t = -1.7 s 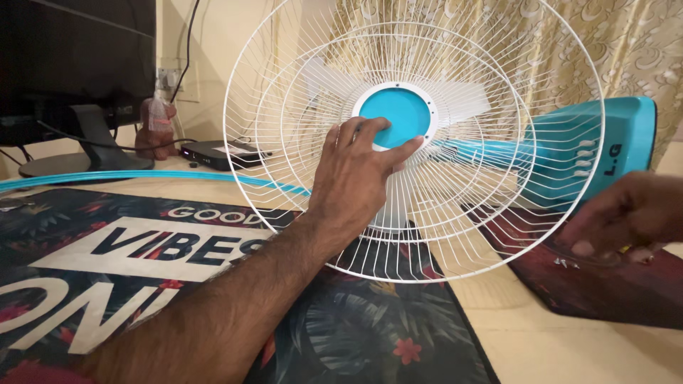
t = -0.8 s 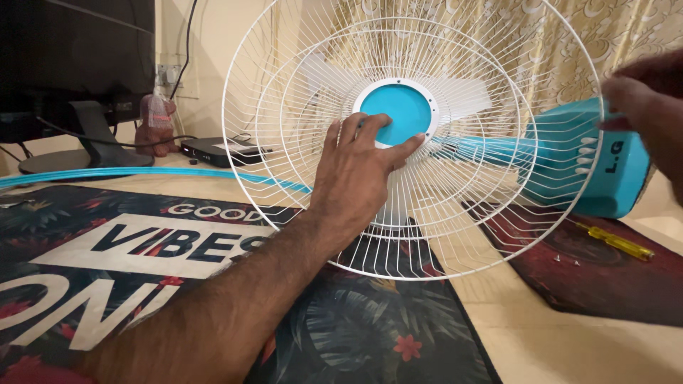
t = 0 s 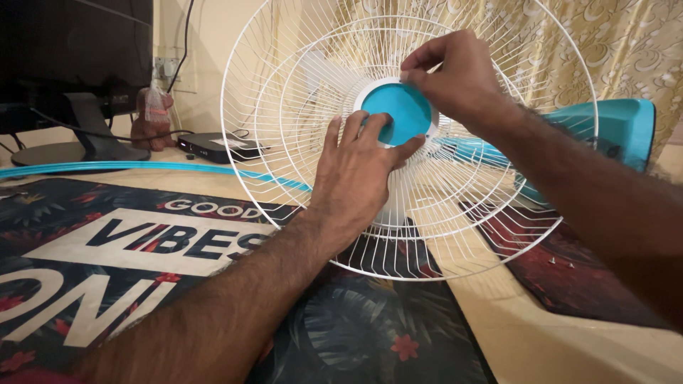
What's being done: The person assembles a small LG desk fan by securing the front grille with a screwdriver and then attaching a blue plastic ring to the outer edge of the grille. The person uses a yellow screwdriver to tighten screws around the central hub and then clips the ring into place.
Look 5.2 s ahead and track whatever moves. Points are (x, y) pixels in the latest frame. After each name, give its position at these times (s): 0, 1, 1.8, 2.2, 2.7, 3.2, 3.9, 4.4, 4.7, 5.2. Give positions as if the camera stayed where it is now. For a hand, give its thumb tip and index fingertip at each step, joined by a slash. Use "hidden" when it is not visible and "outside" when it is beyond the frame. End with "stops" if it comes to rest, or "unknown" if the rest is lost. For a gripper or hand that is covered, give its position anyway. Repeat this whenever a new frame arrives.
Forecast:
yellow screwdriver: (595, 239) (595, 239) (595, 239) (595, 239) (595, 239) (595, 239) (595, 239) (609, 247) (609, 227) (519, 22)
right hand: (409, 79)/(410, 71) (401, 78)/(404, 74) (402, 82)/(405, 74) (401, 87)/(408, 71) (397, 83)/(411, 82) (400, 79)/(404, 73) (513, 29)/(515, 24) (605, 242)/(606, 227) (624, 207)/(630, 195) (530, 35)/(529, 26)

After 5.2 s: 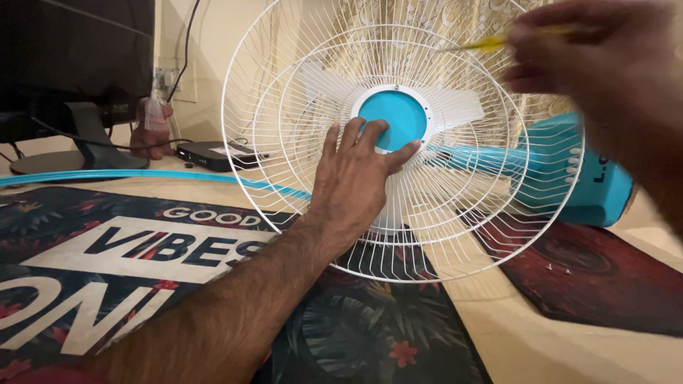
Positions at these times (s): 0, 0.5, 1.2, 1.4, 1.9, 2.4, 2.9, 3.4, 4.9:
yellow screwdriver: (507, 39) (443, 70) (434, 70) (432, 60) (423, 57) (431, 51) (429, 55) (425, 55) (414, 68)
right hand: (522, 48)/(521, 39) (445, 68)/(448, 58) (432, 62)/(445, 61) (426, 54)/(436, 39) (422, 49)/(434, 56) (422, 35)/(425, 31) (415, 69)/(431, 71) (432, 31)/(445, 34) (403, 59)/(415, 64)

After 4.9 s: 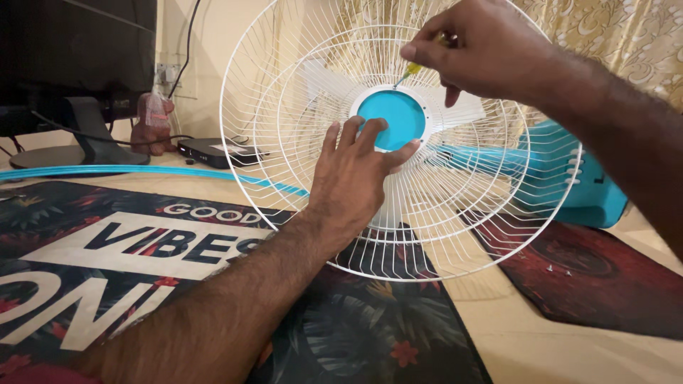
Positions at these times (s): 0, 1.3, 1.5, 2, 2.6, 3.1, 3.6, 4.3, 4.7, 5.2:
yellow screwdriver: (419, 62) (590, 237) (586, 253) (576, 258) stops
small silver screw: (550, 268) (550, 268) (550, 268) (554, 267) (465, 124) (434, 128) (426, 135) (422, 140) stops
left hand: (372, 171)/(415, 144) (377, 168)/(421, 142) (374, 170)/(419, 144) (372, 171)/(419, 144) (373, 170)/(418, 146) (369, 170)/(415, 146) (369, 170)/(415, 146) (392, 165)/(403, 143) (380, 166)/(407, 146) (387, 164)/(406, 146)
right hand: (407, 54)/(419, 60) (583, 238)/(590, 232) (582, 257)/(583, 253) (560, 256)/(572, 257) (481, 115)/(475, 112) (445, 127)/(442, 127) (434, 141)/(432, 133) (426, 140)/(430, 139) (432, 137)/(433, 136) (455, 134)/(454, 129)

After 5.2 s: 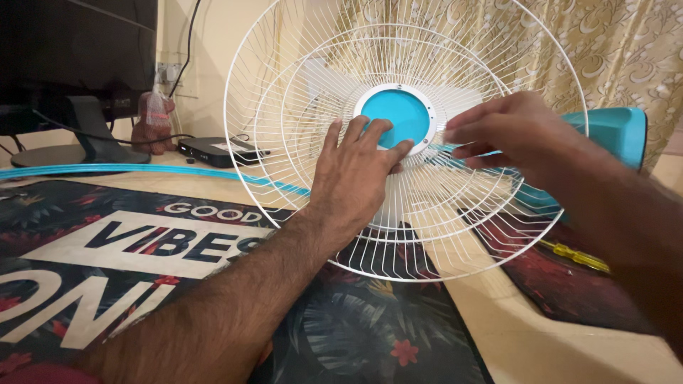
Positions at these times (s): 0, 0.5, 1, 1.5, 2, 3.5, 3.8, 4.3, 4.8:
yellow screwdriver: (577, 256) (577, 256) (577, 256) (597, 240) (628, 63) (467, 115) (457, 110) (455, 111) (473, 102)
left hand: (389, 163)/(408, 146) (387, 164)/(410, 143) (386, 165)/(414, 144) (382, 161)/(415, 141) (379, 156)/(411, 134) stops
right hand: (457, 134)/(456, 129) (573, 107)/(583, 103) (610, 245)/(617, 242) (600, 248)/(608, 243) (609, 92)/(614, 76) (464, 106)/(473, 109) (450, 102)/(458, 99) (450, 92)/(449, 86) (478, 90)/(482, 98)

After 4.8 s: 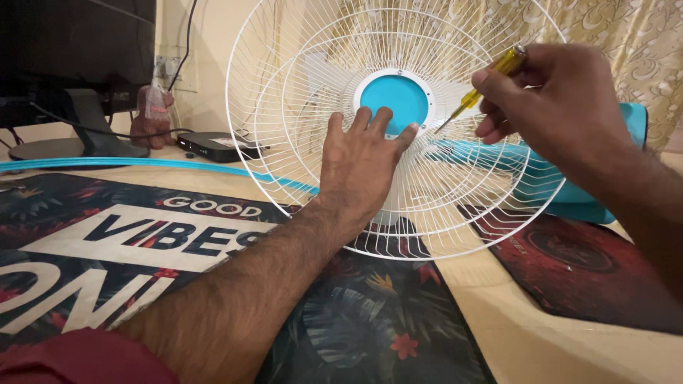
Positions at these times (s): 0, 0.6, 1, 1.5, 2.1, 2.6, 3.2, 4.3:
yellow screwdriver: (480, 91) (470, 97) (461, 98) (463, 112) (480, 95) (474, 92) (464, 94) (455, 90)
right hand: (483, 80)/(487, 89) (472, 92)/(474, 93) (453, 95)/(473, 97) (451, 100)/(448, 119) (494, 71)/(497, 67) (486, 79)/(489, 69) (464, 89)/(472, 67) (475, 63)/(465, 26)

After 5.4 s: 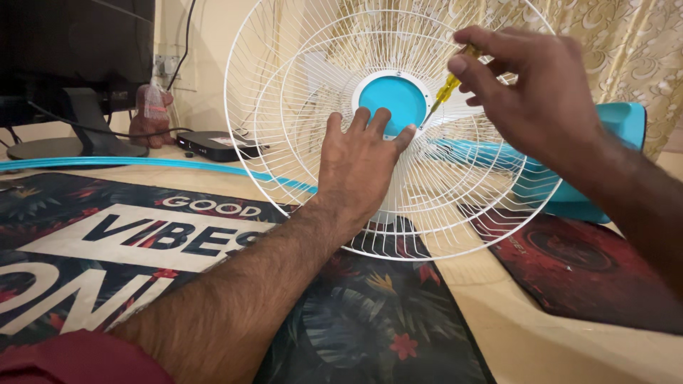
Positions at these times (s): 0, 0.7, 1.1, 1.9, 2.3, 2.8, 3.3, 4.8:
yellow screwdriver: (449, 85) (449, 92) (448, 87) (456, 99) (466, 101) (496, 98) (531, 167) (552, 290)
left hand: (385, 153)/(409, 126) (383, 156)/(408, 127) (382, 153)/(408, 125) (381, 154)/(407, 127) (380, 153)/(409, 126) (401, 154)/(409, 138) stops
right hand: (460, 64)/(458, 42) (447, 68)/(458, 60) (459, 61)/(451, 43) (455, 69)/(497, 95) (478, 70)/(511, 106) (528, 73)/(525, 94) (501, 127)/(481, 132) (581, 264)/(572, 261)

